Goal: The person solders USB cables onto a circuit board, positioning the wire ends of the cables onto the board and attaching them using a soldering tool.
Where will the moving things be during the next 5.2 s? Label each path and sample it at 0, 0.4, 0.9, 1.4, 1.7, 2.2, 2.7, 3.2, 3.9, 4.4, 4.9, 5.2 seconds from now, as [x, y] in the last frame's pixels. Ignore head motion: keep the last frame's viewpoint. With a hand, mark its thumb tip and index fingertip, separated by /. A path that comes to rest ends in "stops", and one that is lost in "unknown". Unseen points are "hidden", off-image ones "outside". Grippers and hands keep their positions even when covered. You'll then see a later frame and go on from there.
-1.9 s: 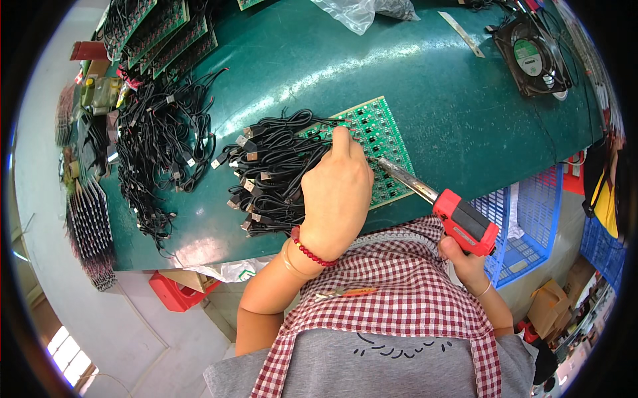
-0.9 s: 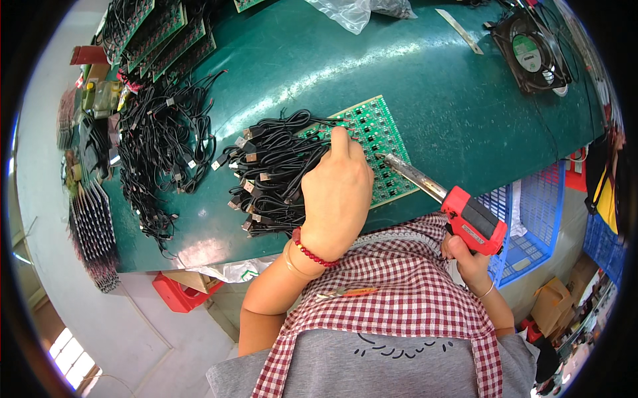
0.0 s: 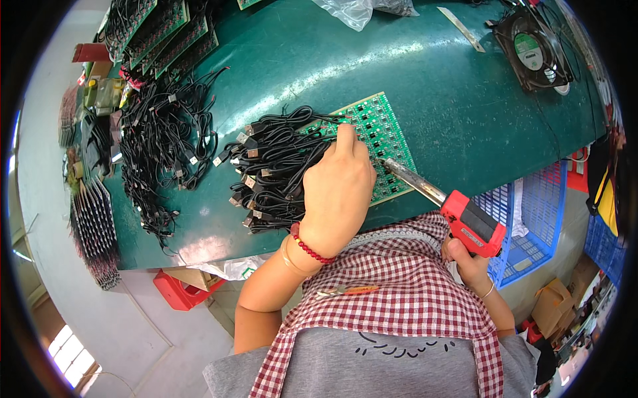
red soldering gun: [459, 209] [454, 211] [452, 213] [463, 209] [485, 194] [491, 181] [498, 174] [503, 166] [478, 150] [465, 145] [451, 146] [430, 145]
black USB cable: hidden hidden hidden hidden hidden hidden hidden [176, 111] [118, 128] [112, 116] [351, 262] [373, 259]
left hand: [363, 162]/[355, 159] [360, 161]/[354, 157] [359, 162]/[353, 155] [360, 162]/[352, 158] [356, 196]/[354, 165] [326, 187]/[336, 156] [313, 187]/[314, 153] [205, 112]/[204, 99] [102, 129]/[107, 121] [93, 122]/[98, 116] [363, 190]/[363, 189] [385, 201]/[378, 196]
right hand: [449, 241]/[450, 239] [446, 242]/[447, 246] [442, 243]/[444, 244] [452, 242]/[450, 237] [471, 227]/[468, 205] [478, 218]/[472, 196] [482, 211]/[476, 189] [491, 202]/[483, 182] [467, 198]/[453, 165] [456, 185]/[440, 158] [419, 199]/[424, 166] [396, 204]/[403, 189]

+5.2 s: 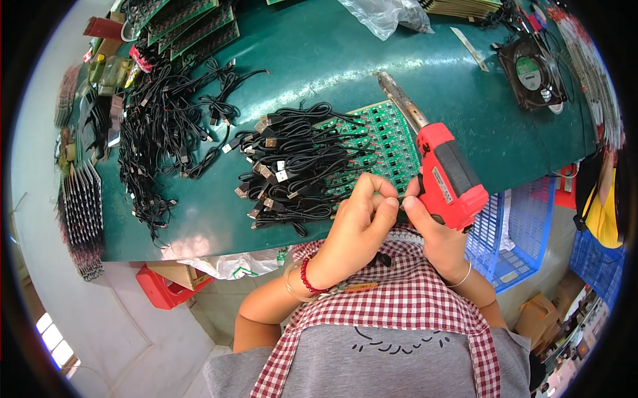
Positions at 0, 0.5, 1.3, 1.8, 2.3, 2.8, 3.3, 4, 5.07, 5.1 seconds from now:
red soldering gun: [439, 149] [446, 146] [450, 150] [477, 172] [462, 217] [457, 220] [456, 219] [464, 218] [464, 227] [464, 227]
black USB cable: [381, 256] [374, 216] [377, 214] [312, 199] [311, 196] [312, 197] stops
left hand: [394, 200]/[388, 195] [393, 215]/[383, 216] [393, 208]/[389, 205] [380, 180]/[375, 179] [373, 169]/[367, 169] [375, 171]/[368, 168] [374, 171]/[368, 168] [373, 170]/[369, 169] [374, 178]/[372, 178] [374, 177]/[372, 178]
right hand: [405, 203]/[413, 189] [414, 208]/[424, 171] [412, 211]/[419, 185] [444, 209]/[452, 185] [451, 247]/[448, 244] [441, 251]/[442, 244] [441, 251]/[442, 242] [448, 249]/[448, 243] [445, 258]/[446, 253] [446, 258]/[446, 253]

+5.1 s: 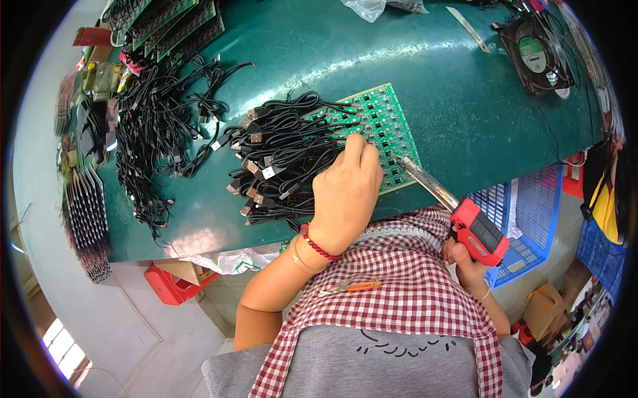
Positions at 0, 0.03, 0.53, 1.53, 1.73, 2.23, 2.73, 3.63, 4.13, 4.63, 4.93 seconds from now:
red soldering gun: [468, 216] [468, 216] [491, 187] [510, 171] [509, 165] [514, 169] [494, 149] [458, 138] [458, 142] [426, 147] [432, 145]
black USB cable: [206, 103] [206, 103] [206, 103] [206, 103] [206, 81] [220, 51] [202, 91] [370, 216] [370, 209] [374, 211] [378, 212]
left hand: [370, 164]/[367, 165] [370, 164]/[367, 165] [368, 162]/[366, 157] [353, 183]/[355, 134] [219, 79]/[213, 71] [249, 39]/[241, 45] [222, 75]/[218, 76] [391, 206]/[385, 205] [389, 201]/[379, 203] [393, 202]/[384, 203] [394, 204]/[386, 205]
right hand: [448, 248]/[449, 243] [449, 248]/[449, 243] [476, 222]/[470, 198] [499, 203]/[487, 181] [500, 199]/[487, 177] [498, 203]/[489, 178] [462, 199]/[461, 164] [410, 197]/[426, 159] [417, 200]/[418, 189] [407, 206]/[413, 187] [408, 202]/[420, 171]

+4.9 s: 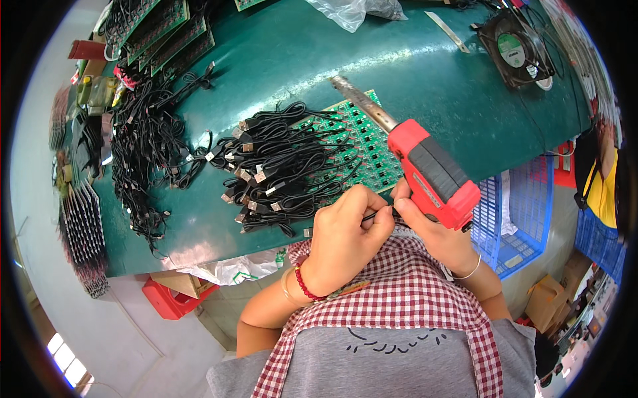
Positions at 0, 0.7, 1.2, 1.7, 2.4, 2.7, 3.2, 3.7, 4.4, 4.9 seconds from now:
red soldering gun: [417, 149] [475, 201] [451, 215] [456, 215] [454, 219] [452, 220] [452, 223] [462, 217] [584, 198] [574, 122]
black USB cable: [368, 217] [292, 212] [291, 212] [291, 209] [291, 213] [291, 212] [292, 210] [291, 211] hidden hidden
left hand: [383, 209]/[376, 209] [359, 175]/[354, 174] [357, 175]/[349, 168] [358, 174]/[350, 167] [361, 176]/[352, 169] [362, 176]/[354, 168] [362, 175]/[355, 170] [361, 176]/[354, 169] [354, 183]/[352, 175] [367, 201]/[379, 166]
right hand: [397, 205]/[406, 175] [454, 239]/[456, 231] [437, 248]/[441, 235] [440, 247]/[443, 236] [441, 252]/[443, 239] [437, 254]/[441, 239] [438, 254]/[442, 238] [447, 248]/[447, 241] [562, 201]/[564, 184] [563, 127]/[561, 128]

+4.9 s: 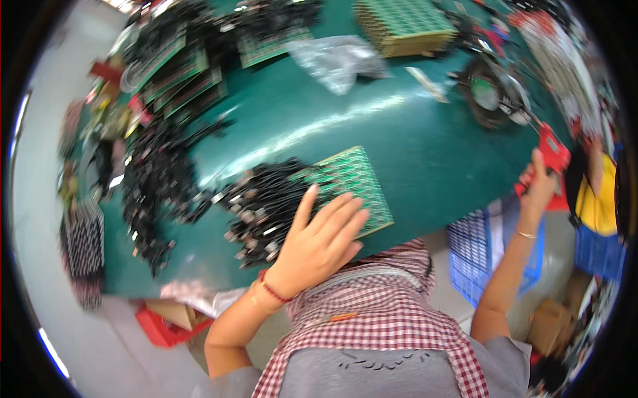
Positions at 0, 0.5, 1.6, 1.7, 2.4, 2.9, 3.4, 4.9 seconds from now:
red soldering gun: [550, 147] [561, 185] [563, 188] [556, 190] [402, 196] [389, 209] [403, 193] [389, 193]
black USB cable: hidden [187, 205] [140, 177] [158, 182] [289, 249] [303, 253] [305, 251] [341, 256]
left hand: [354, 241]/[362, 211] [227, 175]/[217, 177] [159, 187]/[166, 180] [169, 190]/[182, 183] [317, 252]/[308, 244] [325, 254]/[321, 248] [318, 263]/[330, 273] [355, 252]/[351, 246]
right hand: [539, 155]/[538, 156] [545, 190]/[547, 181] [542, 199]/[545, 185] [532, 202]/[536, 185] [362, 247]/[366, 231] [362, 254]/[373, 223] [380, 236]/[387, 220] [374, 244]/[376, 237]

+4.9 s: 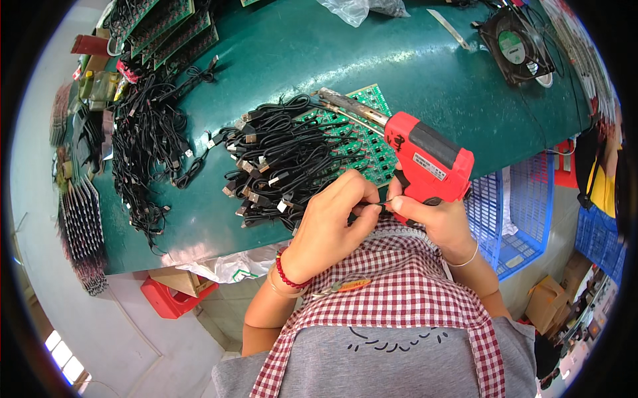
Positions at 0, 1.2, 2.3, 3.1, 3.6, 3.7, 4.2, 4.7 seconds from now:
red soldering gun: [412, 139] [404, 143] [458, 220] [456, 220] [466, 217] [465, 217] [462, 223] [454, 226]
black USB cable: [355, 213] [355, 212] [305, 220] stops
left hand: [371, 207]/[368, 201] [374, 198]/[370, 195] [363, 176]/[362, 174] [365, 176]/[362, 174] [365, 176]/[362, 172] [366, 176]/[361, 171] [369, 179]/[362, 170] [366, 179]/[363, 177]
right hand: [394, 199]/[397, 190] [391, 201]/[401, 166] [443, 251]/[444, 241] [442, 250]/[445, 243] [453, 247]/[450, 227] [450, 248]/[449, 244] [447, 254]/[446, 249] [440, 256]/[442, 246]

